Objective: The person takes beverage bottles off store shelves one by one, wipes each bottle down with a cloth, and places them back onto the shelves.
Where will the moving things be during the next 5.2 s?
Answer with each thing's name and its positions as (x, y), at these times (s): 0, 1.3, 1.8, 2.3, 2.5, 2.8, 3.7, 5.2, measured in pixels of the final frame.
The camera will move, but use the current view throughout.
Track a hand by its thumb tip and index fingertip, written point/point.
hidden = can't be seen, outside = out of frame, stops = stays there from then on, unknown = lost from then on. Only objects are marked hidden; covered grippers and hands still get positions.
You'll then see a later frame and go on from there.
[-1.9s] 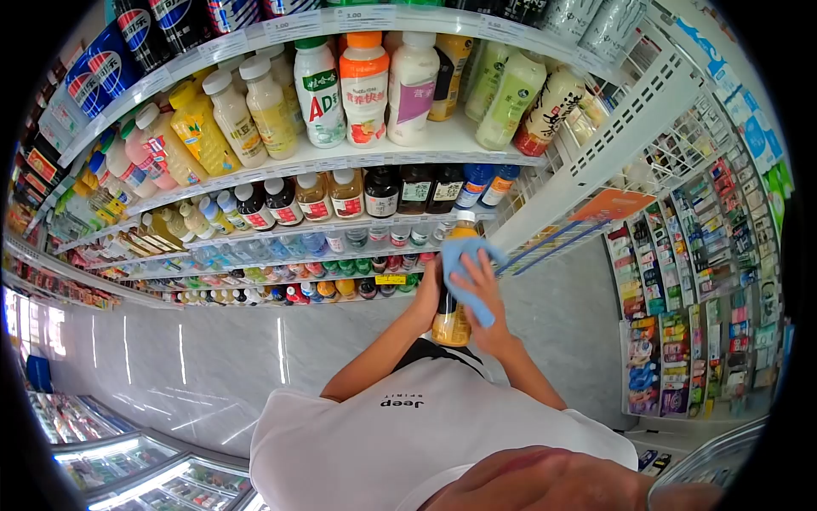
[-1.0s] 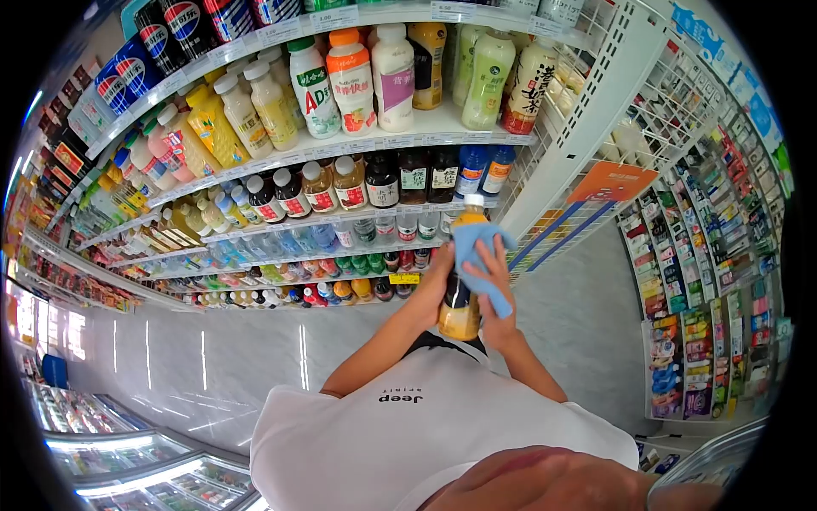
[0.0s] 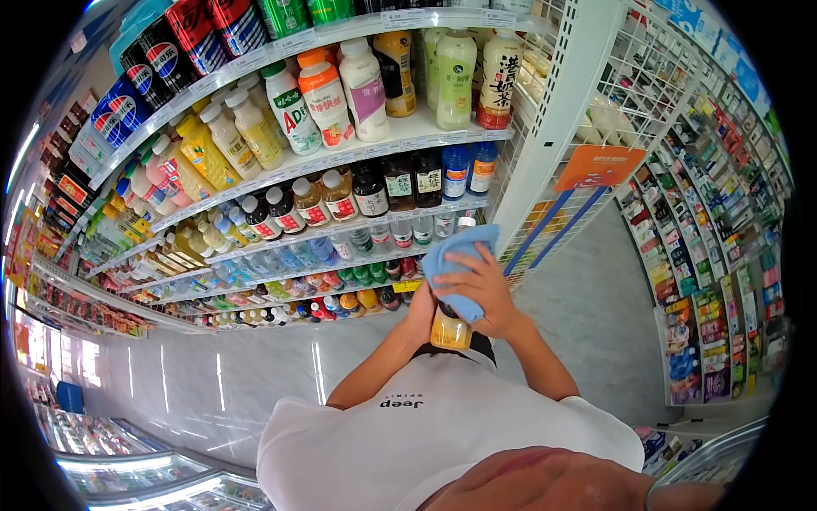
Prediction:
yellow drink bottle with navy label: (456, 289) (440, 287) (471, 301) (468, 296) (465, 294) (464, 291) (449, 259) (460, 285)
blue cloth: (460, 270) (521, 260) (494, 256) (493, 246) (490, 243) (488, 240) (444, 302) (479, 237)
left hand: (432, 263)/(461, 265) (426, 263)/(455, 274) (457, 272)/(477, 282) (454, 274)/(474, 279) (452, 272)/(472, 274) (450, 268)/(470, 269) (428, 247)/(461, 251) (441, 261)/(452, 257)
right hand: (457, 306)/(442, 294) (559, 251)/(541, 235) (482, 281)/(473, 253) (487, 273)/(476, 247) (483, 270)/(471, 246) (479, 266)/(467, 243) (448, 348)/(421, 326) (479, 258)/(461, 243)

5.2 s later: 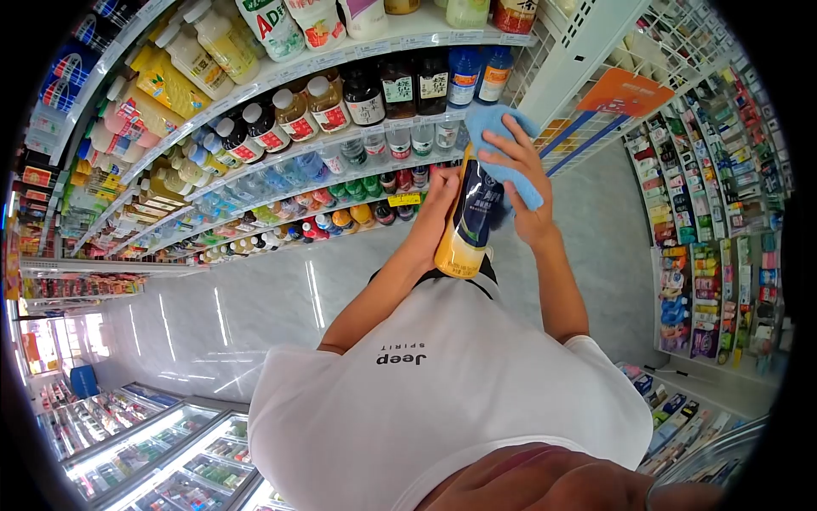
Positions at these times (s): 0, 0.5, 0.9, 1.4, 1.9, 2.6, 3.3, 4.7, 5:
yellow drink bottle with navy label: (476, 204) (466, 172) (475, 198) (468, 194) (461, 188) (455, 187) (445, 165) (482, 244) (481, 245)
blue cloth: (506, 149) (467, 233) (496, 157) (475, 182) (476, 202) (461, 208) (477, 227) (539, 194) (537, 193)
left hand: (453, 175)/(467, 171) (433, 151)/(479, 157) (456, 172)/(480, 175) (449, 178)/(457, 167) (435, 166)/(469, 169) (434, 163)/(472, 169) (471, 179)/(430, 145) (466, 205)/(511, 257) (470, 210)/(510, 253)
right hand: (506, 175)/(483, 155) (469, 279)/(443, 262) (490, 186)/(475, 162) (468, 218)/(447, 195) (476, 229)/(454, 210) (465, 241)/(445, 227) (499, 192)/(474, 182) (570, 153)/(534, 150) (565, 165)/(526, 164)

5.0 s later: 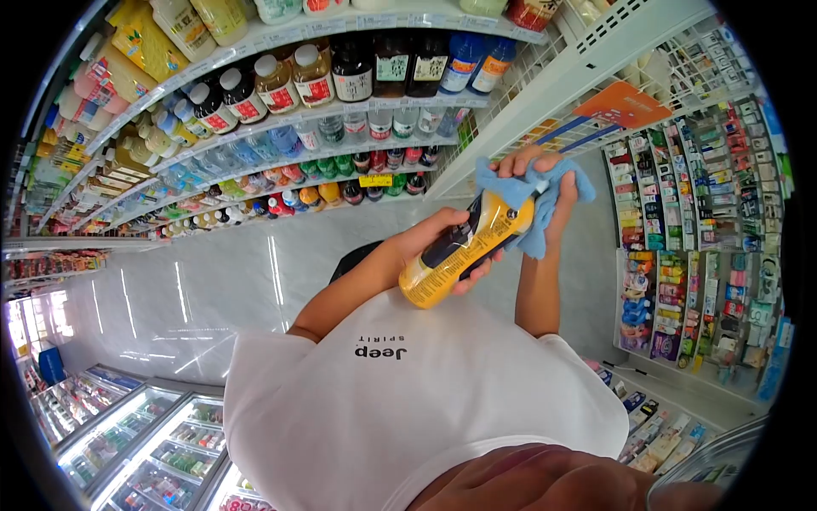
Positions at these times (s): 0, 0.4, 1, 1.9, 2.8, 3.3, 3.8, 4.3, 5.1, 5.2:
yellow drink bottle with navy label: (472, 243) (459, 231) (459, 211) outside outside outside outside outside stops
blue cloth: (540, 198) (510, 184) (524, 190) (524, 212) (527, 216) (523, 218) (518, 219) (513, 220) stops
left hand: (465, 205)/(501, 253) (468, 211)/(477, 233) (470, 210)/(470, 209) (480, 3)/outside outside outside outside outside outside outside
right hand: (571, 173)/(533, 167) (504, 163)/(492, 162) (555, 171)/(538, 153) (553, 188)/(533, 172) (557, 193)/(535, 179) (552, 194)/(531, 180) (546, 194)/(526, 182) (541, 194)/(521, 182) (535, 191)/(515, 181) (534, 191)/(515, 180)

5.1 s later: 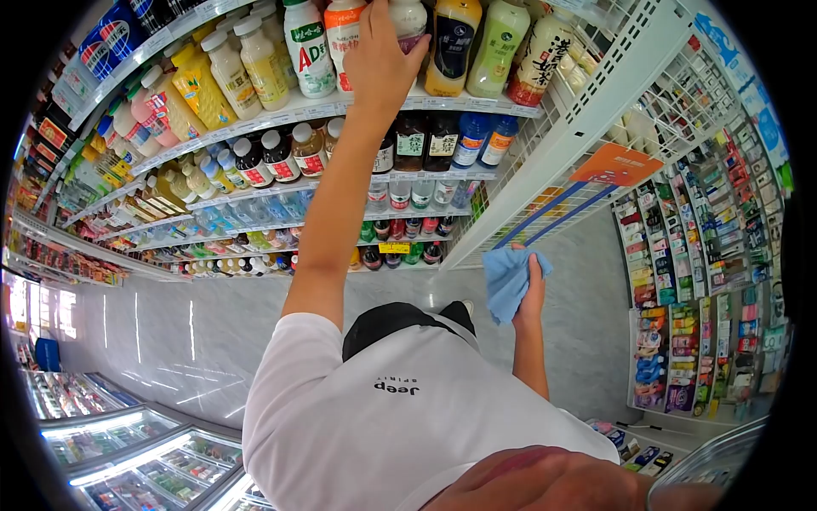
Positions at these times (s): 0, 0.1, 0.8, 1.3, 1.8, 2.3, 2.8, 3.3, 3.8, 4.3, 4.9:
blue cloth: (511, 280) (509, 280) (505, 282) (495, 267) (503, 266) (495, 273) (501, 338) (492, 333) (444, 265) (400, 221) (480, 199)
white drink bottle with purple label: (406, 33) (401, 35) (396, 71) (413, 206) (422, 259) (406, 280) (483, 323) (473, 327) (417, 306) (382, 267) (456, 249)
left hand: (427, 37)/outside (423, 38)/outside (431, 76)/(386, 38) (412, 209)/(411, 179) (409, 234)/(439, 233) (381, 279)/(434, 260) (494, 330)/(494, 309) (476, 306)/(481, 309) (408, 260)/(434, 272) (371, 226)/(400, 234) (449, 215)/(457, 213)
right hand: (534, 255)/(516, 246) (533, 255)/(516, 246) (528, 258)/(511, 248) (520, 254)/(508, 242) (534, 251)/(513, 234) (538, 264)/(515, 247) (528, 326)/(501, 315) (522, 334)/(503, 322) (439, 305)/(433, 266) (392, 257)/(396, 217) (479, 236)/(472, 209)

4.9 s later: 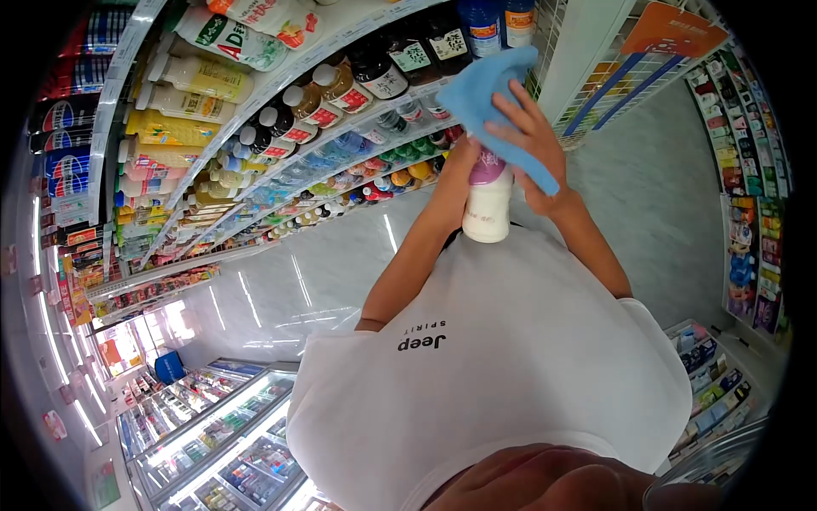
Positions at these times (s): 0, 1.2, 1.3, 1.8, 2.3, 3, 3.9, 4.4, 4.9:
blue cloth: (495, 111) (492, 112) (486, 113) (478, 138) (483, 196) (489, 156) (497, 133) (506, 132) (496, 143)
white drink bottle with purple label: (489, 175) (496, 183) (491, 182) (489, 188) (467, 129) (489, 158) (499, 191) (498, 185) (501, 198)
left hand: (470, 135)/(487, 125) (470, 143)/(498, 141) (459, 144)/(488, 138) (455, 149)/(475, 139) (446, 132)/(489, 133) (460, 149)/(486, 142) (469, 153)/(500, 144) (470, 147)/(487, 136) (471, 155)/(498, 147)
right hand: (507, 160)/(487, 128) (508, 152)/(488, 128) (504, 157)/(484, 137) (496, 180)/(477, 162) (501, 246)/(478, 234) (507, 205)/(487, 189) (514, 177)/(494, 160) (516, 173)/(501, 141) (512, 193)/(492, 167)

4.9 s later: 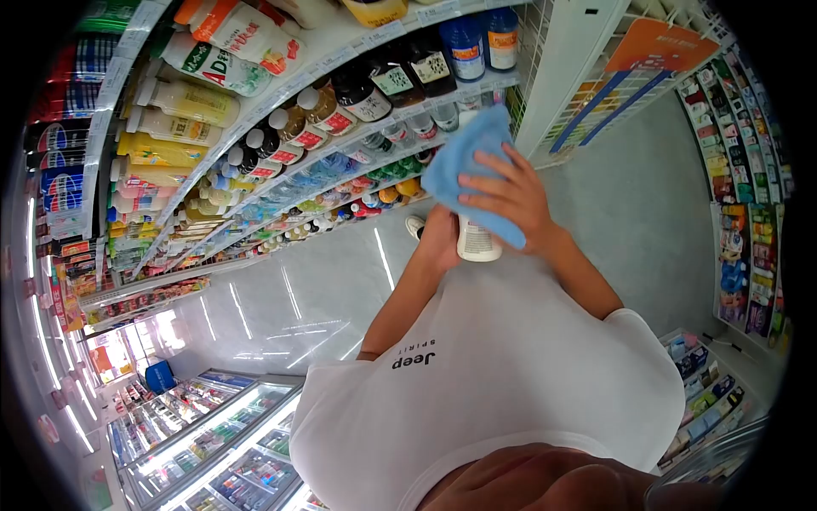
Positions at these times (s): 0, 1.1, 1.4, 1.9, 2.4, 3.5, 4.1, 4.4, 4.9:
blue cloth: (471, 172) (457, 199) (481, 210) (485, 230) (484, 196) hidden (488, 191) (485, 190) (479, 194)
white drink bottle with purple label: (479, 224) (429, 173) (428, 177) (450, 191) (289, 59) outside outside stops
left hand: (449, 181)/(477, 172) (411, 171)/(444, 160) (439, 181)/(405, 156) (475, 205)/(418, 159) (331, 48)/(237, 52) (308, 3)/(220, 1) outside outside outside
right hand: (486, 222)/(466, 197) (482, 234)/(457, 213) (496, 179)/(465, 177) (496, 188)/(468, 189) (514, 167)/(486, 164) unknown

